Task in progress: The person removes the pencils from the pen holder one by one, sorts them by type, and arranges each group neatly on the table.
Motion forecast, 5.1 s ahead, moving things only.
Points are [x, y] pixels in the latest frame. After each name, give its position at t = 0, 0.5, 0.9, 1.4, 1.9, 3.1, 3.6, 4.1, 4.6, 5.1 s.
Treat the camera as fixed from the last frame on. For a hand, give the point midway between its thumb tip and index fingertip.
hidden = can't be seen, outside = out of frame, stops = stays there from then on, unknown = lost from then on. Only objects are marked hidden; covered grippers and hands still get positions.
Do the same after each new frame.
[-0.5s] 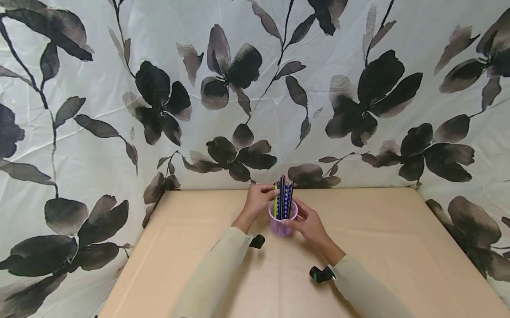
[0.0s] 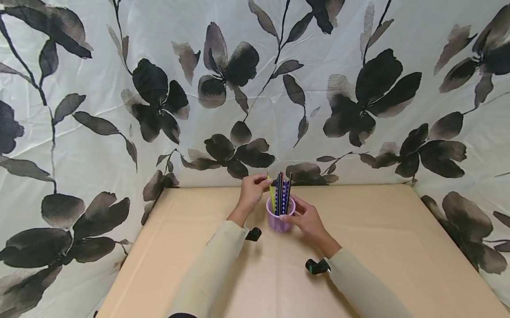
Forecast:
neon green pencil: [273, 197] [271, 191] [270, 188] [268, 186] [266, 186] [257, 190] [253, 195] [251, 196] [244, 202] [238, 208]
left hand: [269, 179] [267, 171] [266, 168] [263, 165] [262, 167] [254, 170] [250, 174] [249, 175] [244, 180] [239, 187]

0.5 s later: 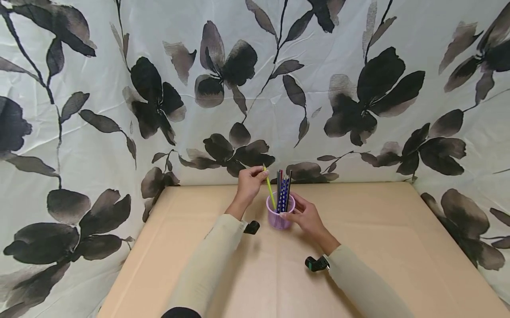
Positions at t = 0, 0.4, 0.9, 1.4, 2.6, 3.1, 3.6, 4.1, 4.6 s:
neon green pencil: [270, 191] [269, 189] [267, 187] [265, 187] [256, 191] [252, 196] [250, 197] [243, 203] [237, 209]
left hand: [267, 171] [265, 168] [262, 165] [261, 167] [253, 171] [249, 175] [248, 176] [243, 181] [238, 187]

